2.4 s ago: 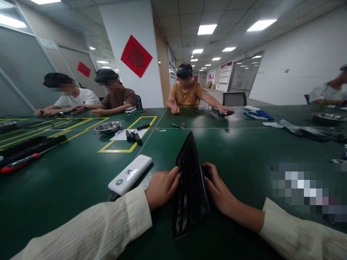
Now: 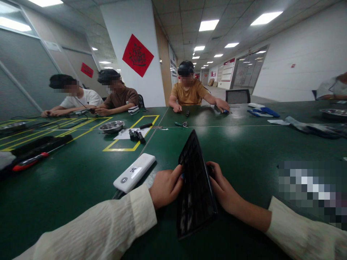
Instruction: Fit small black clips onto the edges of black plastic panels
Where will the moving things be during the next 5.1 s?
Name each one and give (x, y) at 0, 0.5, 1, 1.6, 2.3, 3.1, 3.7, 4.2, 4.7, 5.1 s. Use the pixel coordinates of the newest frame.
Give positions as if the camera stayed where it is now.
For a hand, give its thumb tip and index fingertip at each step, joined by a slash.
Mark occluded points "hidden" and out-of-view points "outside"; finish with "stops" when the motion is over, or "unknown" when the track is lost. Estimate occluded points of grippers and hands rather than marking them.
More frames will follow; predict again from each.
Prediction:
left hand: (183, 177)/(182, 177) (184, 174)/(179, 185) (183, 176)/(181, 177) (184, 173)/(178, 188) (183, 174)/(182, 178) stops

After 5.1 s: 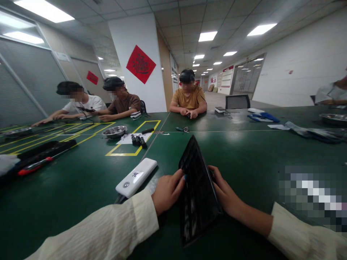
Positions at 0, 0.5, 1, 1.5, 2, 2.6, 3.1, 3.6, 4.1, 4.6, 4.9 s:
left hand: (185, 178)/(185, 183) (185, 179)/(185, 184) (185, 178)/(180, 192) (183, 177)/(183, 181) (183, 181)/(184, 182) (185, 180)/(184, 186) (184, 179)/(183, 180) (185, 180)/(184, 184) (185, 179)/(183, 185) (185, 182)/(183, 183) (186, 178)/(182, 189)

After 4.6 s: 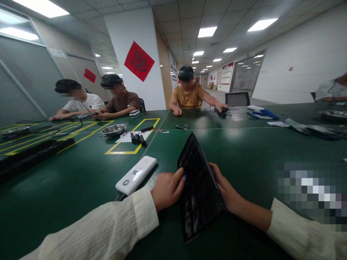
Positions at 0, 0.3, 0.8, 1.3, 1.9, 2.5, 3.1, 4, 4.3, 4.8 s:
left hand: (185, 179)/(183, 180) (185, 176)/(182, 186) (185, 178)/(184, 179) (185, 176)/(183, 184) (184, 175)/(184, 179) (185, 177)/(184, 182) (184, 174)/(183, 179) (185, 177)/(185, 180) (184, 176)/(183, 184) (185, 174)/(181, 187)

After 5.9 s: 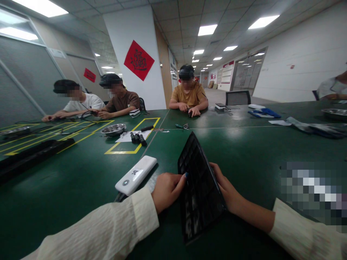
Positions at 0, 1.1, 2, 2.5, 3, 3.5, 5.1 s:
glossy black plastic panel: (200, 188) (200, 188) (200, 188) (199, 187) (199, 187) (198, 188) (182, 184)
left hand: (186, 176)/(178, 193) (185, 175)/(184, 180) (184, 176)/(184, 177) (184, 177)/(184, 180) (186, 175)/(181, 188) (185, 177)/(184, 181) unknown
right hand: (208, 177)/(204, 168) (209, 176)/(205, 168) (208, 176)/(204, 168) (208, 176)/(204, 168) (208, 176)/(204, 168) (208, 176)/(204, 168) (199, 173)/(204, 160)

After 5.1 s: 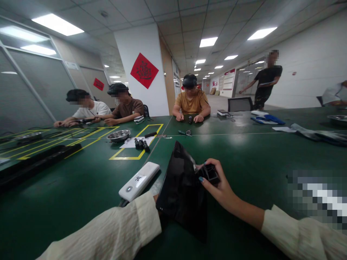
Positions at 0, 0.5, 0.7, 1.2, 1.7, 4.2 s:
glossy black plastic panel: (184, 191) (189, 191) (189, 187) (189, 188) (187, 184) (290, 146)
right hand: (202, 180)/(206, 166) (204, 177)/(209, 164) (206, 176)/(209, 163) (195, 176)/(193, 155) (183, 213)/(180, 196) (279, 144)/(292, 149)

